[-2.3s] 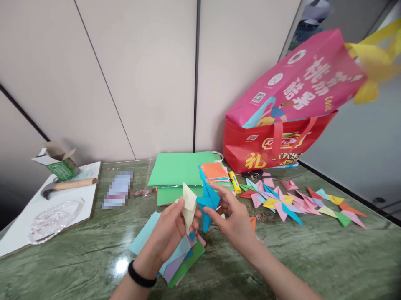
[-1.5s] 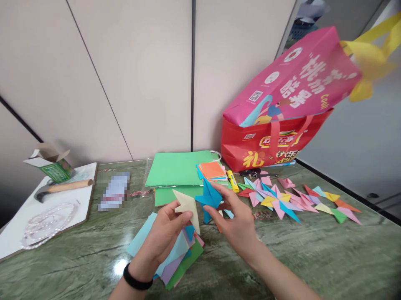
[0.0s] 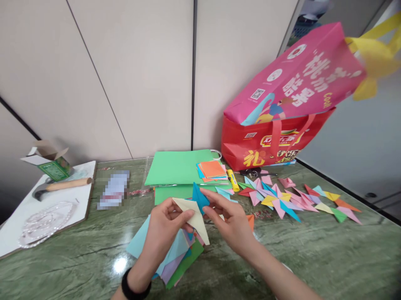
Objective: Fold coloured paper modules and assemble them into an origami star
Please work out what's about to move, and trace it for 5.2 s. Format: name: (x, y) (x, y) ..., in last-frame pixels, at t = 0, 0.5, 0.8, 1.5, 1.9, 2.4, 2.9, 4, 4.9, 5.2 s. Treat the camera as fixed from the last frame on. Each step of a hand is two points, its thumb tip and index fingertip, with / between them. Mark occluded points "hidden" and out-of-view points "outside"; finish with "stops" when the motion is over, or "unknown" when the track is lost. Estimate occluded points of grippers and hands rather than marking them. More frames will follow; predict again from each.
left hand: (196, 211)/(191, 210) (198, 211)/(185, 202) (191, 210)/(189, 200) (191, 217)/(198, 218) (191, 213)/(192, 217) (187, 213)/(191, 213) (187, 217)/(190, 215) (189, 209)/(191, 212) (194, 212)/(190, 211) (193, 211)/(190, 212)
right hand: (205, 209)/(199, 192) (201, 214)/(198, 191) (203, 212)/(200, 190) (204, 213)/(197, 193) (204, 214)/(196, 195) (205, 212)/(196, 201) (205, 212)/(197, 203) (202, 215)/(197, 213) (200, 214)/(197, 194) (204, 208)/(198, 193)

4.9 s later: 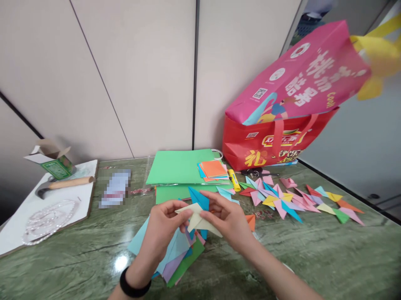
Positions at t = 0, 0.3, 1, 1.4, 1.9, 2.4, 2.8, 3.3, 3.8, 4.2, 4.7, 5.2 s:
cream folded paper module: (197, 217) (200, 218) (200, 220) (197, 218) (195, 217) (195, 218) (194, 219) (192, 219) (198, 226) (198, 227) (195, 211) (199, 221)
bright blue folded paper module: (200, 199) (200, 199) (200, 199) (200, 199) (200, 199) (199, 199) (199, 201) (199, 201) (205, 205) (205, 206) (212, 210) (206, 239)
left hand: (195, 210)/(192, 210) (194, 210)/(192, 211) (193, 209)/(190, 208) (192, 209)/(189, 206) (190, 209)/(187, 207) (192, 209)/(189, 207) (192, 207)/(189, 209) (192, 206)/(190, 209) (195, 209)/(193, 214) (196, 208)/(193, 216) (200, 213)/(197, 216) (198, 227)/(198, 235)
right hand: (201, 213)/(199, 193) (206, 207)/(199, 192) (208, 204)/(200, 193) (206, 205)/(207, 203) (203, 208)/(207, 213) (203, 209)/(206, 214) (202, 210)/(205, 214) (201, 213)/(205, 208) (199, 213)/(202, 216) (198, 215)/(203, 220) (197, 216)/(203, 215) (199, 238)/(201, 226)

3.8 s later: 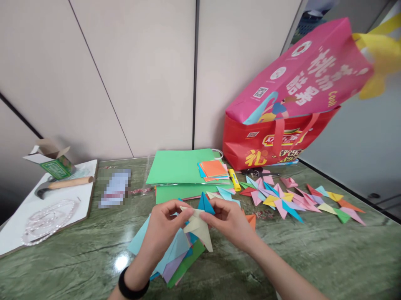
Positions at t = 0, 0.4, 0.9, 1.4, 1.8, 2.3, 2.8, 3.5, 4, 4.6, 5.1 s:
cream folded paper module: (198, 226) (198, 227) (195, 211) (199, 221) (199, 220) (230, 182) (232, 176) (219, 191) (221, 188) (221, 189) (207, 197)
bright blue folded paper module: (206, 205) (205, 206) (213, 210) (206, 240) (207, 233) (235, 193) (235, 188) (226, 200) (226, 198) (224, 205) (214, 214)
pale blue folded paper module: hidden hidden hidden hidden hidden (235, 214) (235, 214) (235, 214) (230, 213) (208, 208) (179, 214)
left hand: (196, 210)/(194, 214) (196, 208)/(193, 216) (201, 213)/(197, 217) (199, 227)/(198, 235) (200, 220)/(198, 228) (195, 209)/(195, 209) (200, 213)/(201, 210) (198, 265)/(205, 249) unknown
right hand: (199, 213)/(202, 217) (198, 216)/(204, 221) (198, 216)/(203, 216) (199, 239)/(201, 227) (198, 231)/(200, 227) (231, 187)/(236, 189) (230, 183)/(234, 187) (219, 194)/(230, 200) (221, 191)/(232, 197) (222, 196)/(216, 195) (211, 204)/(206, 197)

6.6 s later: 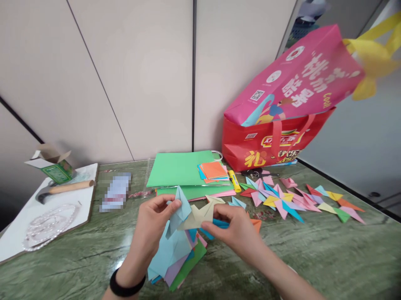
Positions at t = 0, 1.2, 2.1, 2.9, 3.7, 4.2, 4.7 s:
cream folded paper module: (201, 216) (206, 212) (208, 212) hidden (210, 217) stops
pale blue folded paper module: (179, 211) (194, 218) (199, 222) (202, 226) (202, 234) stops
left hand: (182, 202)/(180, 200) (196, 213)/(194, 214) (194, 214)/(200, 207) (196, 212)/(198, 210) (194, 223)/(197, 224) (197, 219)/(196, 220) (199, 216)/(203, 217)

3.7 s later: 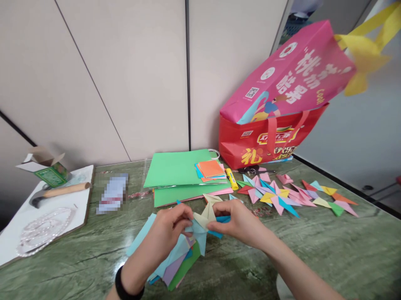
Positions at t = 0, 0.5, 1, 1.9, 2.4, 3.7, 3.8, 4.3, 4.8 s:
cream folded paper module: (206, 216) (207, 217) (207, 214) (203, 217) (199, 209) (200, 206) (200, 207) (202, 207) (203, 206)
bright blue folded paper module: (219, 223) (219, 226) (220, 223) (219, 221) (214, 206) (214, 206) (214, 206) (216, 207) (218, 207)
left hand: (190, 222)/(194, 223) (194, 218)/(192, 220) (196, 216)/(199, 216) (197, 221)/(200, 229) (198, 215)/(195, 222) (200, 216)/(195, 216) (201, 217)/(196, 217) (200, 214)/(195, 213) (198, 211)/(193, 217)
right hand: (209, 227)/(208, 228) (209, 233)/(205, 233) (207, 231)/(204, 215) (207, 228)/(205, 216) (201, 216)/(208, 210) (201, 216)/(209, 213) (201, 219)/(206, 213) (201, 223)/(207, 212) (201, 219)/(208, 212)

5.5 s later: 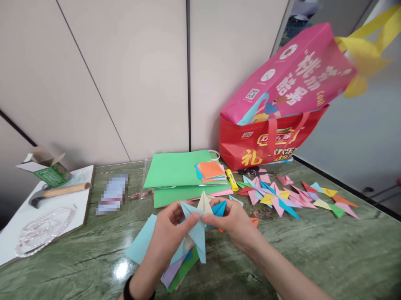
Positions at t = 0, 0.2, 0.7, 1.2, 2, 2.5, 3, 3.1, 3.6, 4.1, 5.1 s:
cream folded paper module: (204, 204) (205, 205) (205, 208) (208, 208) (226, 191) (219, 197) (240, 187) (243, 187) (224, 194) (228, 206) (227, 196)
bright blue folded paper module: (219, 209) (219, 211) (215, 221) (206, 228) (224, 203) (219, 213) (239, 199) (242, 199) (224, 208) (237, 222) (229, 214)
pale blue folded paper module: (195, 227) (193, 222) (189, 222) (191, 211) (213, 190) (205, 201) (226, 187) (229, 188) (211, 198) (220, 216) (220, 203)
orange folded paper module: (254, 222) (254, 222) (254, 222) (254, 222) (254, 222) (254, 222) (254, 222) (254, 222) (230, 235) (222, 250) (209, 234)
left hand: (200, 211)/(197, 208) (208, 221)/(203, 216) (204, 225)/(198, 217) (199, 219)/(189, 202) (192, 206)/(185, 197) (194, 207)/(188, 199) (191, 205)/(187, 200) (191, 204)/(187, 201) (208, 220)/(206, 220) (209, 225)/(208, 224) (209, 223)/(201, 223)
right hand: (202, 217)/(210, 211) (201, 218)/(211, 213) (200, 220)/(206, 218) (198, 220)/(199, 211) (217, 193)/(219, 194) (210, 204)/(209, 199) (229, 191)/(232, 191) (231, 191)/(235, 192) (217, 196)/(216, 199) (228, 216)/(226, 218) (227, 201)/(226, 205)

